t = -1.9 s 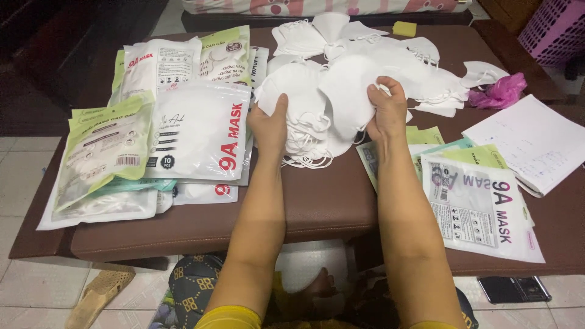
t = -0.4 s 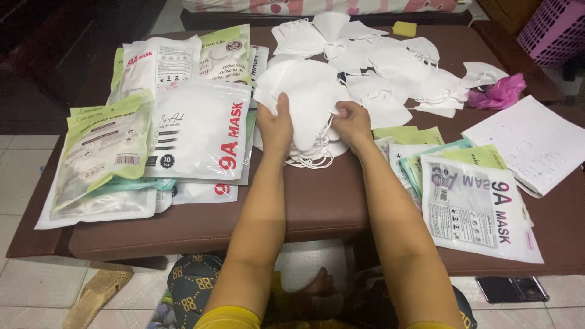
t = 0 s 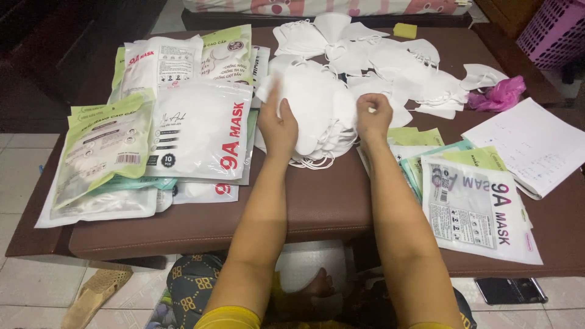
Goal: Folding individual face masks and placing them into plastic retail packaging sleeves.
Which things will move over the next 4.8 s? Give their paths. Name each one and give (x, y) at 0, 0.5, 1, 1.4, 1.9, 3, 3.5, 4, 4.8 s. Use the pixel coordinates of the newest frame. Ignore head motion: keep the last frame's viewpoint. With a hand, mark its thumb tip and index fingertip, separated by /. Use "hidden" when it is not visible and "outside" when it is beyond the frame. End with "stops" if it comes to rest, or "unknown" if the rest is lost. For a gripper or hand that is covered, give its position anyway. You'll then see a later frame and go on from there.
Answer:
stack of white face masks: (302, 108) (294, 109) (308, 112) (320, 104) (320, 106) (319, 107) (315, 109) (298, 102) (296, 103)
white folded face mask: (349, 102) (349, 85) (330, 87) (331, 91) (336, 93) (337, 92) hidden hidden hidden
left hand: (283, 99)/(276, 81) (278, 105)/(282, 92) (297, 94)/(298, 92) (289, 100)/(297, 102) (294, 102)/(303, 105) (296, 101)/(279, 77) (304, 104)/(284, 65) (279, 104)/(289, 94) (278, 105)/(290, 96)
right hand: (363, 101)/(363, 96) (373, 90)/(377, 87) (351, 93)/(356, 90) (356, 93)/(359, 90) (360, 89)/(366, 86) (362, 85)/(365, 87) (340, 90)/(346, 88) (322, 122)/(331, 111) (381, 91)/(380, 90)

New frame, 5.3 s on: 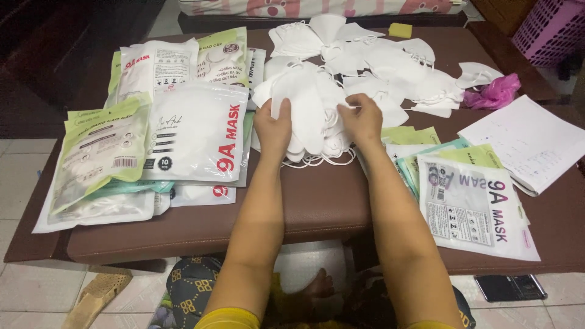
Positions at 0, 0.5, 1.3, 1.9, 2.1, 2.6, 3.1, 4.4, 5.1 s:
stack of white face masks: (298, 108) (297, 108) (300, 107) (295, 109) (294, 108) (306, 117) (307, 115) (308, 116) (305, 111)
white folded face mask: hidden hidden hidden (353, 99) (355, 89) (321, 103) hidden hidden hidden
left hand: (286, 98)/(285, 99) (287, 100)/(288, 103) (294, 100)/(289, 100) (289, 101)/(285, 100) (290, 101)/(285, 101) (307, 99)/(298, 102) (298, 104)/(290, 103) (297, 99)/(290, 99) (288, 114)/(301, 109)
right hand: (340, 108)/(348, 100) (360, 99)/(363, 99) (335, 115)/(348, 99) (385, 91)/(389, 85) (388, 87)/(388, 85) (352, 91)/(353, 90) (340, 116)/(350, 105) (337, 120)/(354, 107) (384, 85)/(389, 83)

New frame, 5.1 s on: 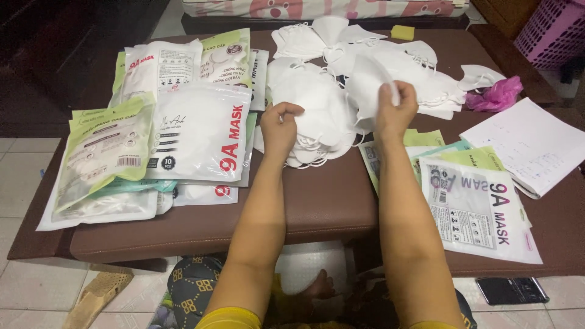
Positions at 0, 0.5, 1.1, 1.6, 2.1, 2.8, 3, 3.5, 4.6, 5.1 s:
stack of white face masks: (306, 111) (310, 112) (290, 98) (287, 96) (286, 97) (291, 102) stops
white folded face mask: (369, 86) (313, 109) hidden hidden hidden hidden hidden hidden hidden hidden
left hand: (290, 115)/(303, 109) (295, 105)/(291, 103) (271, 104)/(275, 93) (268, 103)/(269, 90) (269, 104)/(271, 91) (278, 99)/(273, 98) (270, 98)/(241, 75) (273, 102)/(278, 92) stops
right hand: (385, 87)/(390, 85) (347, 89)/(345, 90) (335, 115)/(333, 111) (311, 123)/(321, 113) (334, 109)/(340, 102) (334, 99)/(335, 95) (323, 129)/(323, 111) (318, 124)/(326, 108) (313, 126)/(321, 103) (356, 95)/(364, 91)

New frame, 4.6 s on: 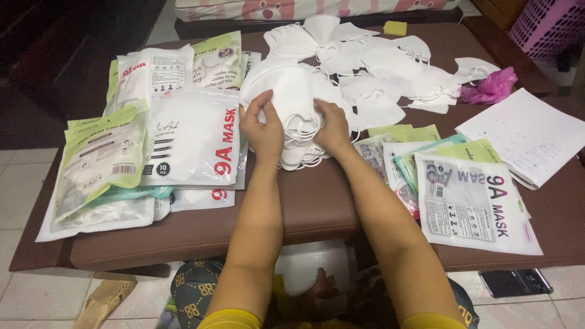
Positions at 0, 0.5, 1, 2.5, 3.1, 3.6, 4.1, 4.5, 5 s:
stack of white face masks: (283, 99) (283, 99) (286, 108) (291, 108) (309, 110) stops
small bunch of white face masks: hidden (337, 100) (353, 86) (343, 91) (324, 93) (321, 92) hidden hidden hidden
left hand: (268, 105)/(270, 92) (267, 105)/(269, 92) (273, 110)/(276, 101) (287, 106)/(278, 88) (294, 101)/(298, 100) (298, 101)/(302, 101) (299, 109)/(301, 108) (289, 101)/(297, 102) (293, 102)/(295, 104)
right hand: (308, 126)/(315, 102) (350, 92)/(357, 88) (374, 80)/(378, 77) (362, 85)/(362, 86) (346, 87)/(347, 86) (345, 88)/(345, 86) (344, 91)/(346, 89) (342, 92)/(344, 90) (338, 95)/(340, 92)

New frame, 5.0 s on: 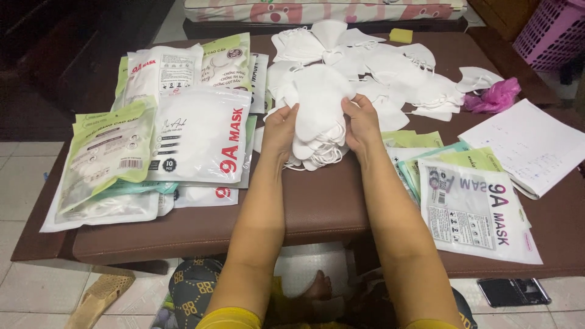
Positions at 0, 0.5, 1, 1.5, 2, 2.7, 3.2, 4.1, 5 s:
stack of white face masks: (317, 110) (318, 113) (315, 108) (314, 110) (315, 110) (312, 119) (310, 120) (298, 107) (292, 104)
left hand: (300, 104)/(301, 106) (302, 111)/(301, 109) (292, 108)/(294, 112) (289, 107)/(291, 112) (288, 106)/(290, 108) (295, 101)/(294, 105) (301, 108)/(294, 104) (279, 105)/(281, 88) (276, 103)/(269, 95)
right hand: (344, 98)/(346, 96) (348, 102)/(352, 99) (344, 104)/(348, 101) (340, 109)/(346, 104) (340, 108)/(347, 98) (331, 119)/(334, 111) (326, 125)/(330, 116) (328, 120)/(333, 114) (325, 111)/(334, 103)

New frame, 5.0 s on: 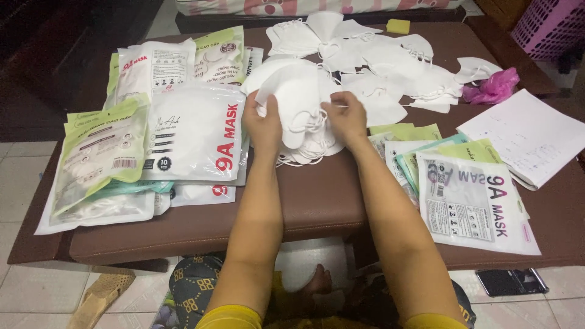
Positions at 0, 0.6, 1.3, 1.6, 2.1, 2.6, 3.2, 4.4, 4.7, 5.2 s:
white folded face mask: hidden hidden hidden (339, 85) (303, 99) hidden hidden hidden hidden hidden
white folded face mask: hidden hidden hidden hidden hidden (336, 98) (356, 65) (293, 89) hidden hidden
left hand: (272, 98)/(265, 90) (271, 108)/(284, 105) (268, 104)/(278, 99) (267, 104)/(277, 98) (283, 98)/(282, 97) (270, 98)/(262, 92) (279, 104)/(282, 96) (267, 85)/(270, 84) (270, 86)/(273, 87) (274, 95)/(275, 96)
right hand: (323, 105)/(332, 96) (330, 106)/(328, 101) (325, 112)/(324, 108) (370, 86)/(372, 81) (343, 87)/(340, 87) (354, 90)/(358, 87) (380, 77)/(380, 78) (311, 109)/(318, 96) (305, 116)/(318, 106) (374, 79)/(373, 83)

